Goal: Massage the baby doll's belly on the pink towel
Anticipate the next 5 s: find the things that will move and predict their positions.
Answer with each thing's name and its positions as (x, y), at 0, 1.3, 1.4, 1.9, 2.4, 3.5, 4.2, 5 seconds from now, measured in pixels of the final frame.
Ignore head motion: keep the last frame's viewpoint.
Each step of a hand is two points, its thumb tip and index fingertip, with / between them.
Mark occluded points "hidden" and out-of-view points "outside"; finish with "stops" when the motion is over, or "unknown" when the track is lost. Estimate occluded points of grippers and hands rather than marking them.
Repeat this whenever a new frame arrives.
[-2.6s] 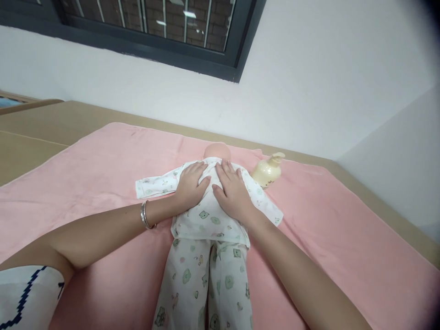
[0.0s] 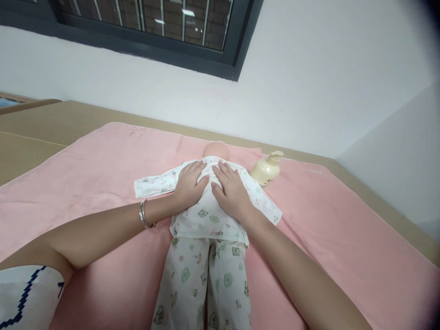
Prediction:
left hand: (207, 174)/(208, 164) (206, 174)/(208, 164) (206, 174)/(208, 164) (207, 174)/(208, 164) (207, 174)/(208, 164) (207, 174)/(208, 164) (207, 175)/(209, 165) (233, 159)/(234, 150)

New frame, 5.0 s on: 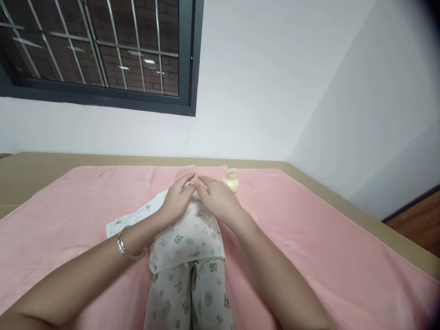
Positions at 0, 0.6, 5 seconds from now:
left hand: (195, 183)/(196, 175) (205, 164)/(218, 168) (177, 204)/(185, 182)
right hand: (199, 183)/(196, 183) (232, 180)/(227, 173) (146, 251)/(160, 178)

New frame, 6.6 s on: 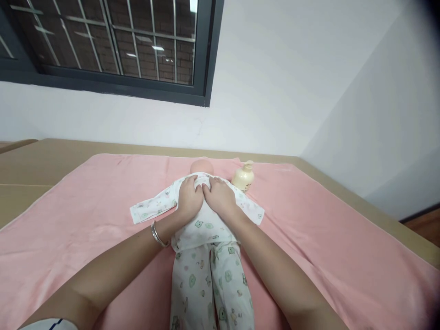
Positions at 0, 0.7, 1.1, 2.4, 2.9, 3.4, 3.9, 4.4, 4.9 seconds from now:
left hand: (198, 184)/(200, 177) (202, 186)/(202, 188) (200, 189)/(199, 189) (202, 188)/(200, 191) (201, 183)/(198, 186) (200, 185)/(199, 185) (200, 185)/(199, 185) (200, 184)/(199, 186) (199, 185)/(198, 178)

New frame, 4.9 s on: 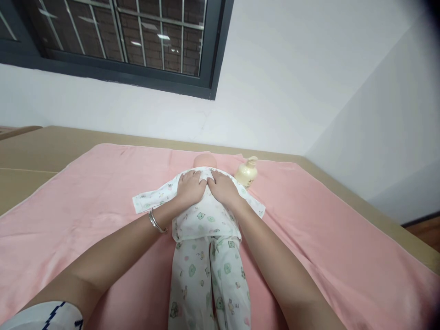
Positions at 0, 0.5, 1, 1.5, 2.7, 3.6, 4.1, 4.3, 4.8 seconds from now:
left hand: (202, 178)/(201, 172) (203, 178)/(202, 173) (202, 179)/(200, 171) (203, 180)/(202, 174) (218, 144)/(240, 156) unknown
right hand: (210, 177)/(210, 174) (210, 177)/(210, 177) (210, 177)/(211, 176) (209, 178)/(210, 172) (217, 169)/(220, 151) (156, 262)/(173, 179) (147, 316)/(143, 219) (141, 317)/(133, 231) (136, 304)/(131, 224)

